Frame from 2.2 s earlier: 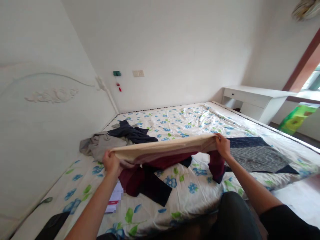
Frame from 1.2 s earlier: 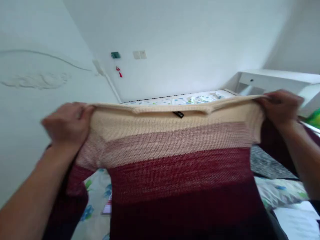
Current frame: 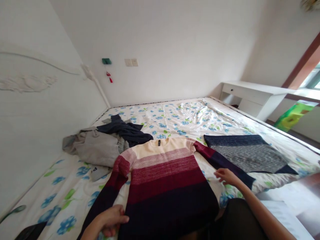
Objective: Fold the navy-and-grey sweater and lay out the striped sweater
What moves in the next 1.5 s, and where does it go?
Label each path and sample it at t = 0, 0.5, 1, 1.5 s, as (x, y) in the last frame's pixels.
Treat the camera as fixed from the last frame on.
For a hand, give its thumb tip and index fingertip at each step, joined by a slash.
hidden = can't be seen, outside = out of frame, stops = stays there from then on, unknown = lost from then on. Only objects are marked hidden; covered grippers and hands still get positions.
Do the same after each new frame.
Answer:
left hand: (129, 221)/(122, 217) (144, 184)/(141, 185) (143, 187)/(139, 187) (93, 223)/(86, 226)
right hand: (216, 176)/(218, 178) (246, 153)/(245, 154) (255, 154)/(252, 155) (208, 198)/(211, 193)

